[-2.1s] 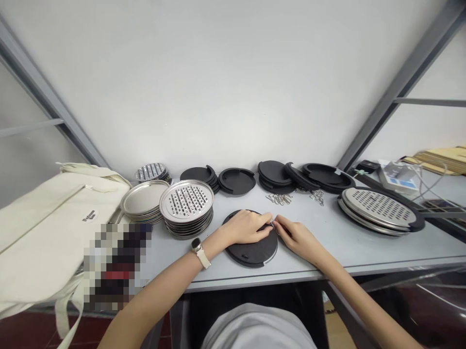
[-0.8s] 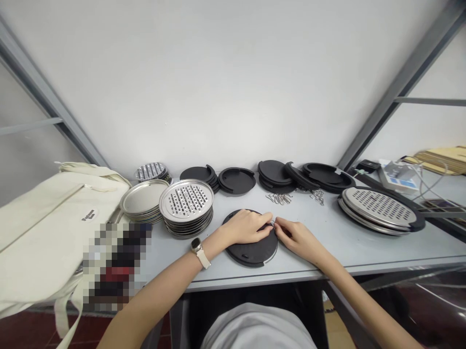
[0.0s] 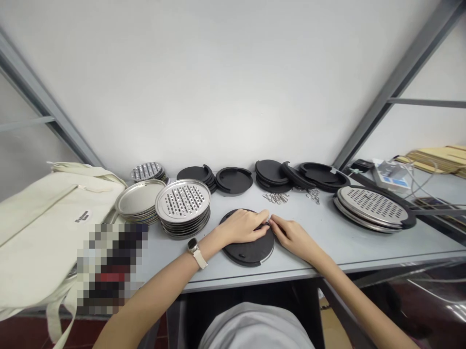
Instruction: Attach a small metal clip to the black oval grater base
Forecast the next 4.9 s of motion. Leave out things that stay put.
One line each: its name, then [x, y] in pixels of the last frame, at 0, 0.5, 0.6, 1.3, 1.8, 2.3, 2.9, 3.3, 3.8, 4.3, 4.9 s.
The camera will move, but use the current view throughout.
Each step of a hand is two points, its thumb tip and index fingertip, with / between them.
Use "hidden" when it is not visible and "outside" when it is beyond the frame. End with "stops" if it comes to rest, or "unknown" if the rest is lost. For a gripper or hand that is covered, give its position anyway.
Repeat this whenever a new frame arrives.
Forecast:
left hand: [268, 228]/[264, 223] [269, 228]/[269, 214] [269, 228]/[269, 217] [269, 227]/[267, 223] stops

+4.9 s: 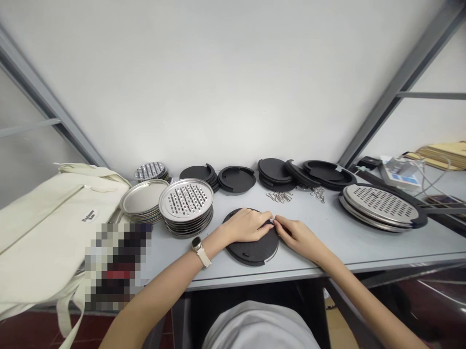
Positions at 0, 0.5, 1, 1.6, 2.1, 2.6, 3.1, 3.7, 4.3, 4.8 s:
left hand: [272, 226]/[268, 223] [272, 227]/[268, 224] [270, 224]/[272, 223] [270, 229]/[271, 226] [261, 214]/[258, 217] [269, 224]/[263, 224] [272, 230]/[266, 227] [272, 226]/[264, 224] [272, 228]/[264, 227] [273, 231]/[268, 227]
right hand: [276, 224]/[279, 234] [276, 224]/[282, 235] [282, 223]/[293, 232] [276, 224]/[283, 232] [275, 221]/[280, 231] stops

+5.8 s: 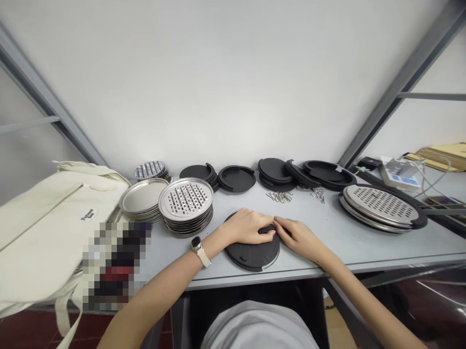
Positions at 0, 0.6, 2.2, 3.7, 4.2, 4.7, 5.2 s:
black oval grater base: [250, 242] [251, 242] [252, 240] [252, 238] [252, 237] [243, 227] [242, 227]
small metal clip: [274, 220] [274, 222] [276, 220] [274, 220] [270, 216] [256, 204] [256, 204]
left hand: [272, 233]/[267, 229] [272, 232]/[267, 230] [276, 228]/[276, 220] [292, 309]/[289, 287] [267, 225]/[262, 220] [253, 210]/[250, 207] [253, 210]/[256, 199]
right hand: [275, 224]/[278, 234] [275, 225]/[279, 235] [278, 225]/[279, 237] [276, 224]/[282, 237] [272, 218]/[279, 228] [259, 203]/[265, 212] [258, 203]/[265, 212]

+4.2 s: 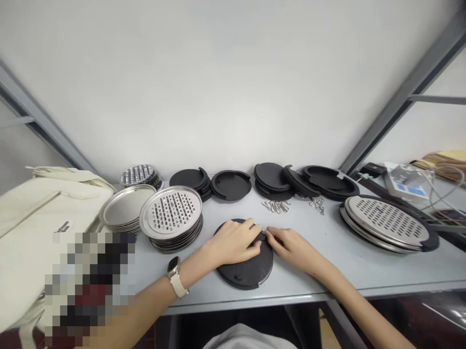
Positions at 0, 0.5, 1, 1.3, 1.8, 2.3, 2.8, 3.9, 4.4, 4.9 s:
black oval grater base: [243, 254] [235, 242] stops
small metal clip: [264, 231] [250, 216] stops
left hand: [259, 243]/[254, 236] [245, 223]/[243, 220] [246, 223]/[250, 210] [247, 223]/[249, 209] [247, 223]/[250, 211] stops
right hand: [266, 233]/[273, 245] [253, 215]/[259, 225] stops

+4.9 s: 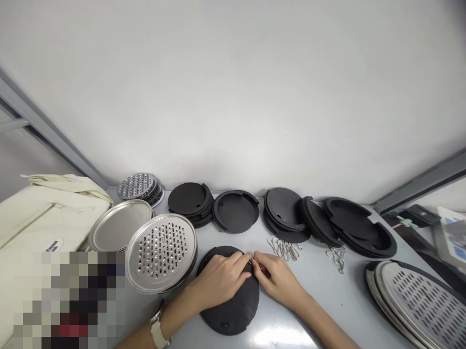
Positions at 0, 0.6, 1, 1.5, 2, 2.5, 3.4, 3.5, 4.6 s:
left hand: [249, 274]/[253, 258] [250, 277]/[253, 261] [249, 277]/[253, 259] [249, 278]/[253, 257] [247, 273]/[252, 262] [244, 269]/[240, 268] [247, 277]/[251, 265] stops

